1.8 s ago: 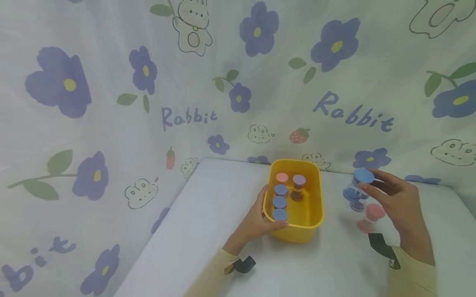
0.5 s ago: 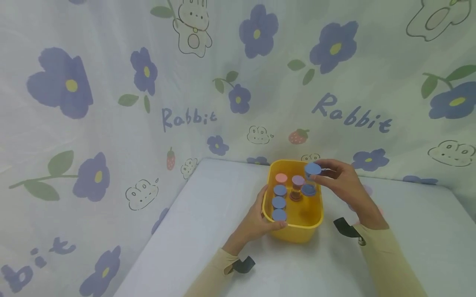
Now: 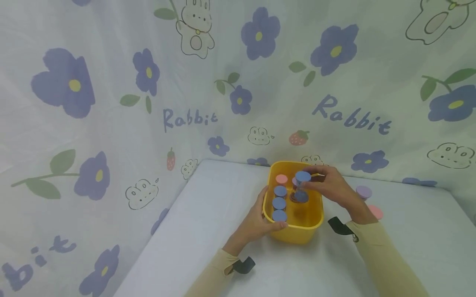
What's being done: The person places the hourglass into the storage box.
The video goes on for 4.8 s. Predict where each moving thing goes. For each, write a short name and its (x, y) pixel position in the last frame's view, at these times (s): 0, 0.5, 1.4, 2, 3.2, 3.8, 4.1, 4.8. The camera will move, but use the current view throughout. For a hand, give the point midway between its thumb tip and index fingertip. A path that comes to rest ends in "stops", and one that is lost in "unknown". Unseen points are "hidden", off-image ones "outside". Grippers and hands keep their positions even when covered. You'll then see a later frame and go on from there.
blue hourglass: (301, 186) (299, 190) (298, 197) (298, 201) stops
right hand: (294, 179) (292, 186) (288, 195) (288, 200) (288, 201) (314, 180) (349, 178) (372, 194)

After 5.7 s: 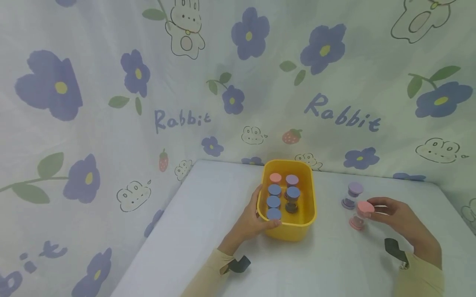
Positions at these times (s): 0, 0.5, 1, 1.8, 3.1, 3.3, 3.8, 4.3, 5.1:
pink hourglass: (361, 215) (361, 215) (357, 213) (347, 207) (322, 187) (314, 187) (300, 191) (294, 197) (292, 203)
right hand: (362, 210) (359, 210) (356, 206) (345, 198) (318, 178) (309, 178) (291, 183) (285, 191) (284, 200)

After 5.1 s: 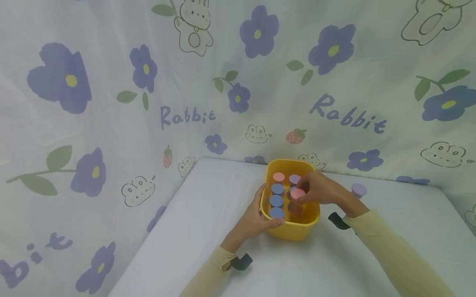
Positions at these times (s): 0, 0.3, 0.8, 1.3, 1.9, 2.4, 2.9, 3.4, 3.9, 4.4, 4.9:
purple hourglass: (358, 192) (358, 192) (358, 192) (358, 192) (358, 192) (358, 192) (358, 192) (358, 192) (358, 192) (358, 192) (368, 198)
right hand: (288, 200) (287, 204) (287, 208) (287, 208) (286, 207) (293, 195) (321, 175) (353, 176) (364, 176) (366, 179) (360, 186)

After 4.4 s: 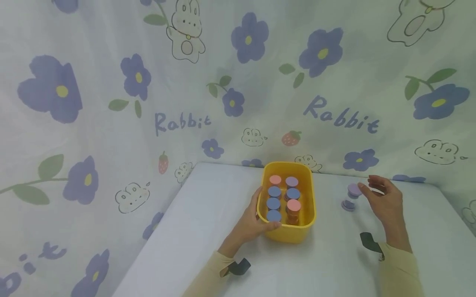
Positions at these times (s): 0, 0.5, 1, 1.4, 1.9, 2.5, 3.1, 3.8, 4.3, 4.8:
purple hourglass: (352, 197) (352, 197) (351, 197) (351, 198) (347, 195) (343, 192) (338, 190) (328, 192) (326, 191) (313, 195)
right hand: (360, 179) (355, 186) (351, 189) (350, 189) (347, 186) (342, 181) (336, 180) (326, 182) (323, 182) (309, 187)

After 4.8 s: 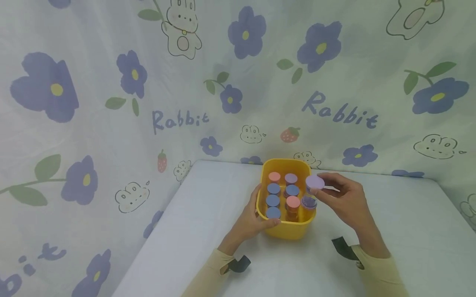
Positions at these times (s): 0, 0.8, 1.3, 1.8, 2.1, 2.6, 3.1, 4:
purple hourglass: (312, 192) (298, 199) (294, 204) (293, 206) (293, 207) (294, 209) (292, 213) (291, 215)
right hand: (308, 184) (293, 191) (286, 196) (286, 201) (286, 202) (285, 210) (281, 216) (281, 220)

